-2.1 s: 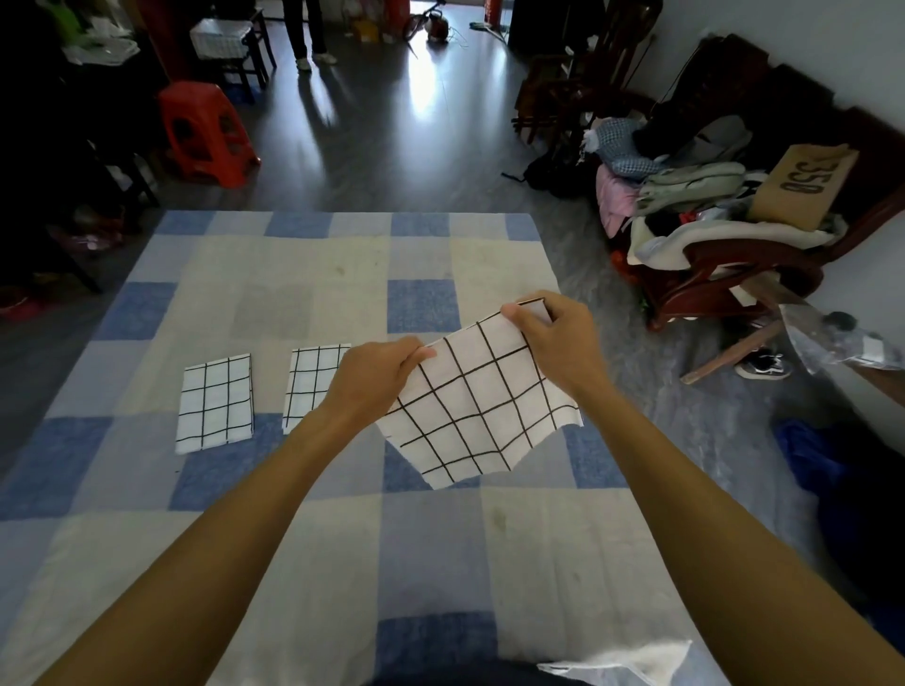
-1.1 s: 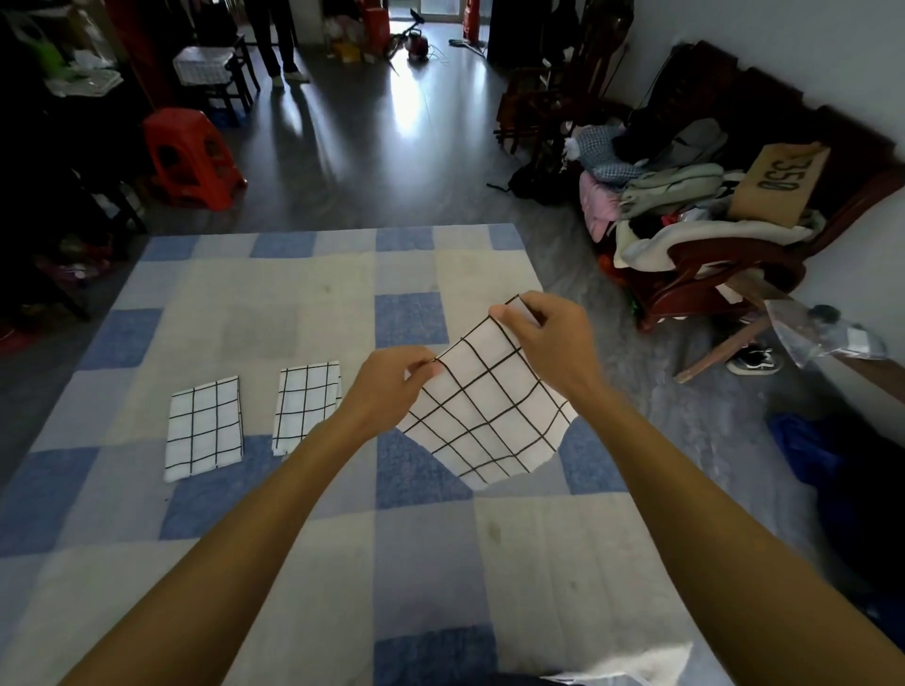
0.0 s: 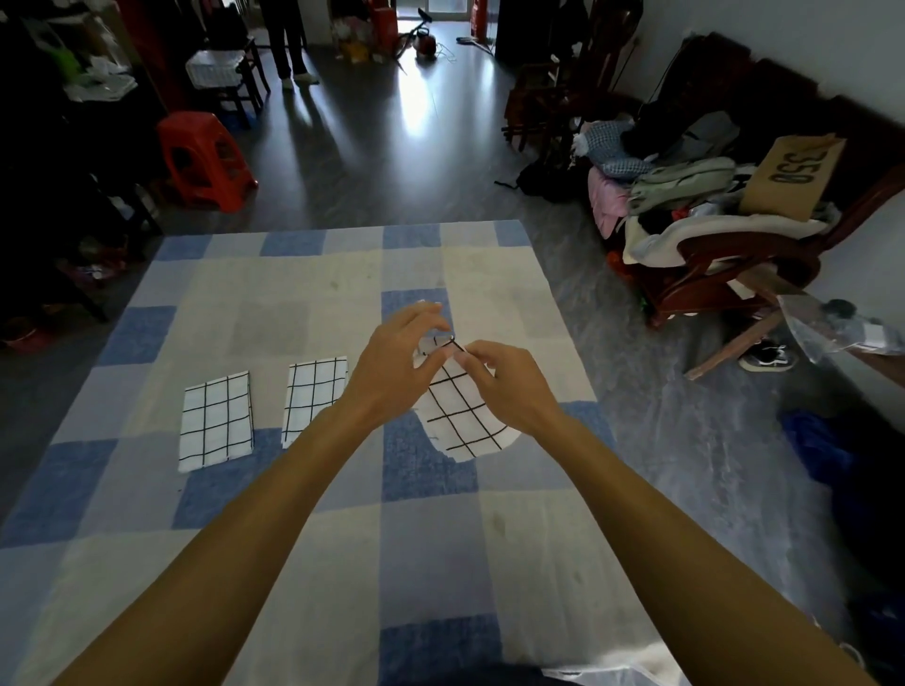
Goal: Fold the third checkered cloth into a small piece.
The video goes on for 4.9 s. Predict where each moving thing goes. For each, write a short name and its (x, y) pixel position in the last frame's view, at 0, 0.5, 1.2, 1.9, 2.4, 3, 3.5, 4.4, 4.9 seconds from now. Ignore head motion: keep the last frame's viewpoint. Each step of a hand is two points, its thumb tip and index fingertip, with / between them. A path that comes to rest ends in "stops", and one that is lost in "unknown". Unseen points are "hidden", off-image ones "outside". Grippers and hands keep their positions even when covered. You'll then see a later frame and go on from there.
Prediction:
white checkered cloth: (461, 403) (467, 388) (458, 365) (447, 356) (448, 347) (455, 349) (453, 343) (456, 347) (460, 357)
left hand: (448, 345)/(449, 326) (455, 322)/(457, 316) (437, 320)/(436, 314) (438, 313)/(437, 296) (435, 304)/(444, 291) (442, 298)/(450, 280) (442, 280)/(445, 281) (433, 311)/(434, 320) (448, 299)/(450, 297)
right hand: (459, 349)/(451, 356) (479, 327)/(470, 338) (507, 311)/(515, 290) (466, 303)/(467, 291) (465, 286)/(458, 283) (461, 285)/(452, 282) (454, 272)/(452, 261) (465, 273)/(464, 283) (461, 277)/(463, 290)

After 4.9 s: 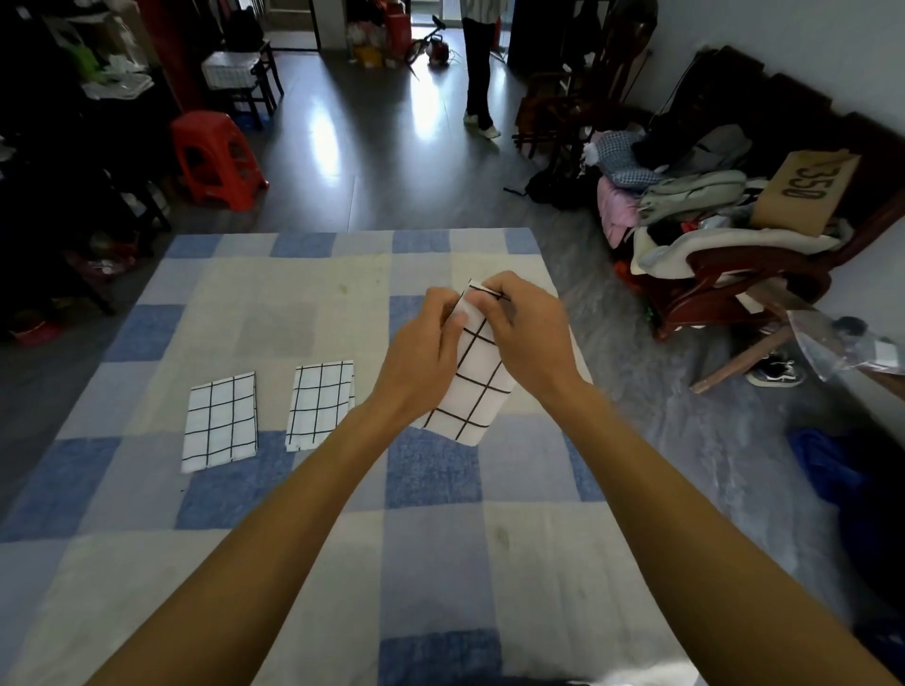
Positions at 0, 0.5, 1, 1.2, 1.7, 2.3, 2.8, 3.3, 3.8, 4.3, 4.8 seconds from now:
white checkered cloth: (471, 368) (467, 351) (493, 374) (483, 376) (433, 363) (453, 413) (444, 392) (456, 419) (431, 400) (418, 389) (380, 412)
left hand: (461, 309)/(463, 307) (430, 298)/(434, 303) (492, 304)/(491, 290) (472, 290)/(477, 296) (411, 277)/(417, 284) (470, 328)/(473, 334) (451, 321)/(458, 326) (471, 341)/(474, 344) (428, 320)/(436, 327) (369, 328)/(377, 326) (339, 384)/(344, 392)
right hand: (475, 286)/(476, 300) (510, 298)/(503, 299) (481, 310)/(479, 319) (471, 314)/(474, 330) (522, 388)/(529, 407) (475, 349)/(472, 363) (504, 394)/(503, 403) (467, 359)/(465, 362) (492, 409)/(494, 422) (447, 364)/(448, 385) (418, 386)/(411, 390)

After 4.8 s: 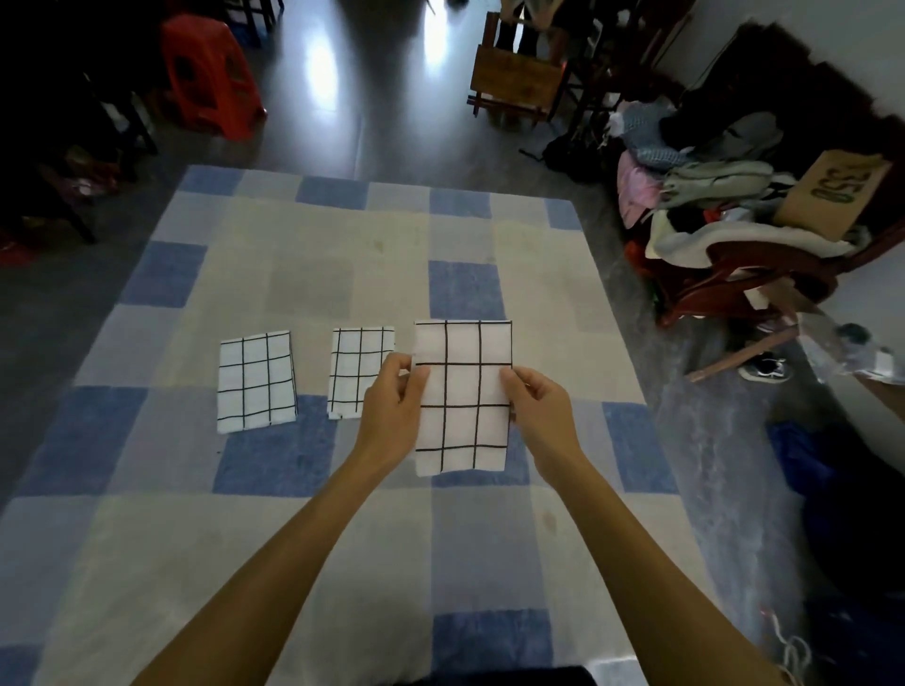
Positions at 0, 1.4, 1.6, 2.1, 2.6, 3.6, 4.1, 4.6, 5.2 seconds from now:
white checkered cloth: (462, 396) (473, 360) stops
left hand: (424, 363)/(425, 371) (466, 375)/(447, 355) (460, 379)/(450, 371) (474, 354)/(470, 328) (472, 351)/(460, 324) (469, 408)/(460, 387) (372, 413)/(348, 386) (360, 417)/(349, 407) (366, 403)/(358, 395)
right hand: (504, 372)/(495, 375) (477, 357)/(483, 342) (475, 362)/(482, 343) (477, 347)/(485, 332) (480, 349)/(488, 330) (507, 385)/(513, 370) (391, 365)/(396, 368) (390, 367)/(399, 366) (393, 360)/(398, 368)

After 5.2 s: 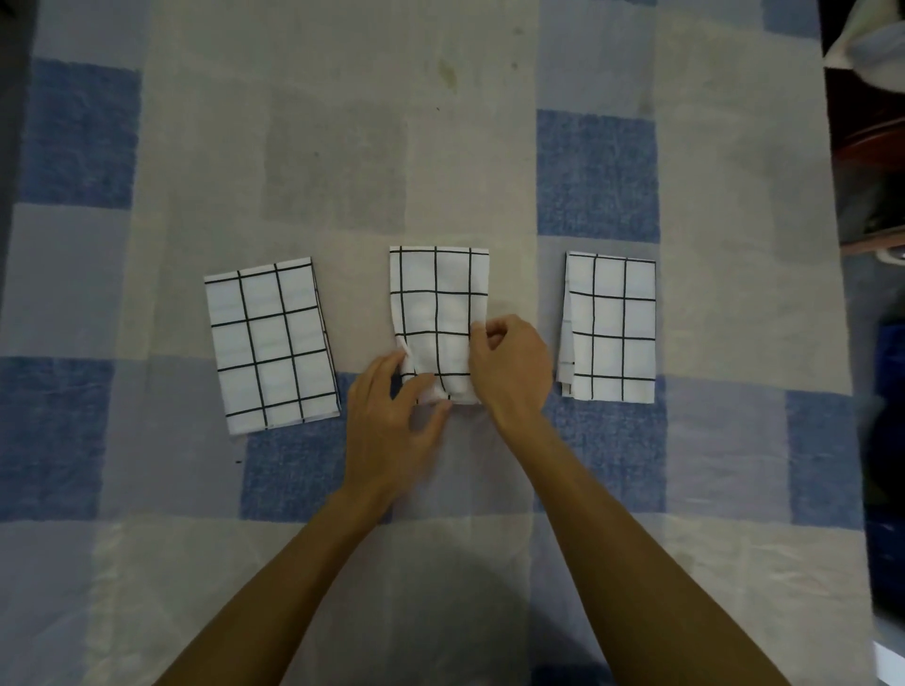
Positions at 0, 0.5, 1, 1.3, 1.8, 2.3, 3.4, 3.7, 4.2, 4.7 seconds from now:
white checkered cloth: (440, 322) (444, 322) (449, 324) (470, 308) stops
white checkered cloth: (271, 345) (271, 345) (271, 345) (271, 345) (271, 345) (273, 344) (299, 324) (328, 301) (321, 299) (319, 301)
left hand: (442, 398)/(428, 377) (422, 371)/(416, 346) (418, 365)/(430, 352) (428, 347)/(439, 332) (473, 394)/(458, 342) (290, 375)/(256, 339) (265, 411)/(265, 394) (290, 378)/(290, 361) (280, 382)/(282, 358) (350, 377)/(319, 325)
right hand: (481, 320)/(485, 327) (469, 297)/(471, 261) (471, 252)/(465, 242) (493, 230)/(489, 227) (463, 297)/(478, 258) (385, 320)/(387, 287) (313, 393)/(326, 396) (340, 363)/(352, 369) (341, 370)/(347, 365) (409, 348)/(418, 316)

